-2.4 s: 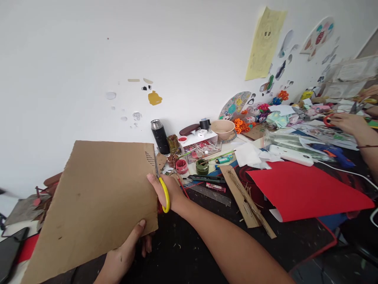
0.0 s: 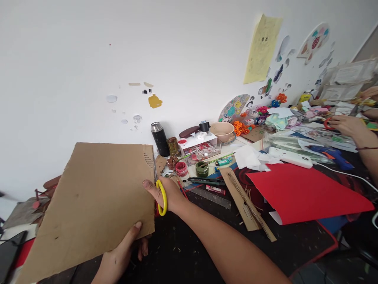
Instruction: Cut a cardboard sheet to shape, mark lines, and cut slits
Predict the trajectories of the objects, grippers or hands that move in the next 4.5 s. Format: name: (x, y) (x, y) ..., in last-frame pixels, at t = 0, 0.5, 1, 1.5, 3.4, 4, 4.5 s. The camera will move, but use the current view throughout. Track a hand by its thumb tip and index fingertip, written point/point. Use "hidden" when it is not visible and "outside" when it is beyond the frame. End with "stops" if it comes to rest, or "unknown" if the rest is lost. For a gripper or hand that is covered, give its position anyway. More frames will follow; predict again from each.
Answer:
brown cardboard sheet: (100, 201) (104, 200) (104, 201) (103, 203) (86, 202) (100, 201) (101, 201)
scissors with yellow and red handles: (158, 185) (161, 182) (160, 182) (161, 182) (152, 192) (159, 182) (159, 183)
right hand: (138, 183)/(145, 189) (142, 178)/(151, 189) (145, 175)/(146, 182) (148, 173)/(148, 187) (133, 190)/(138, 196) (144, 175)/(146, 188) (144, 176)/(146, 187)

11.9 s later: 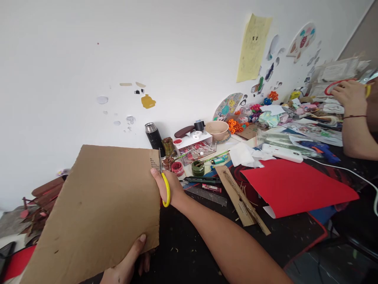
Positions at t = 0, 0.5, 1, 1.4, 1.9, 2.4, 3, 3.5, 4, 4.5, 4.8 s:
brown cardboard sheet: (102, 211) (101, 210) (101, 208) (88, 199) (85, 190) (95, 190) (100, 187) (100, 185) (117, 184) (117, 181) (125, 182)
scissors with yellow and red handles: (163, 177) (162, 178) (162, 179) (161, 179) (157, 184) (155, 190) (155, 192) (159, 186) (160, 182) stops
left hand: (144, 232)/(145, 268) (144, 233)/(141, 270) (144, 230)/(142, 269) (131, 217)/(134, 247) (123, 208)/(130, 233) (127, 208)/(130, 236) (123, 208)/(127, 237) (101, 206)/(113, 214) (106, 207)/(117, 209) (120, 207)/(128, 221) (111, 203)/(115, 203)

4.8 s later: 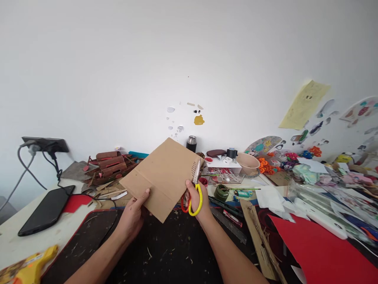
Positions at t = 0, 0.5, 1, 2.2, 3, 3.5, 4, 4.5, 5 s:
brown cardboard sheet: (165, 177) (164, 177) (160, 171) (175, 166) (172, 171) (170, 172) (167, 177) (172, 173) (164, 178)
black smartphone: (47, 210) (47, 210) (47, 210) (49, 211) (34, 219) (44, 214) stops
left hand: (153, 189)/(150, 190) (155, 189)/(151, 189) (154, 190)/(150, 187) (76, 197)/(60, 196) (64, 198)/(57, 194) (37, 197)/(25, 212) (51, 191)/(45, 192) (139, 178)/(141, 176) (147, 193)/(147, 189)

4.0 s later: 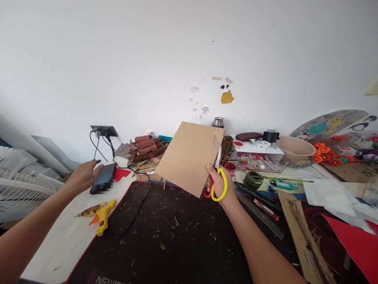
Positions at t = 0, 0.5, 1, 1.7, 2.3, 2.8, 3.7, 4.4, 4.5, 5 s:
brown cardboard sheet: (191, 157) (196, 154) (188, 158) (182, 151) (177, 148) (176, 147) (166, 144) (168, 145) stops
scissors with yellow and red handles: (216, 174) (222, 171) (215, 174) (210, 177) (206, 180) (205, 180) (204, 181) (206, 178) stops
left hand: (109, 161)/(106, 162) (166, 157)/(168, 155) (173, 170)/(174, 167) (176, 173)/(177, 171) (176, 173)/(180, 168) (177, 174)/(180, 171) (177, 172)/(179, 170) (176, 175)/(177, 174) stops
right hand: (205, 161)/(210, 172) (210, 158)/(215, 171) (204, 162)/(210, 173) (198, 167)/(204, 178) (193, 171)/(199, 180) (192, 173)/(198, 182) (192, 173)/(194, 177) (196, 167)/(197, 173) stops

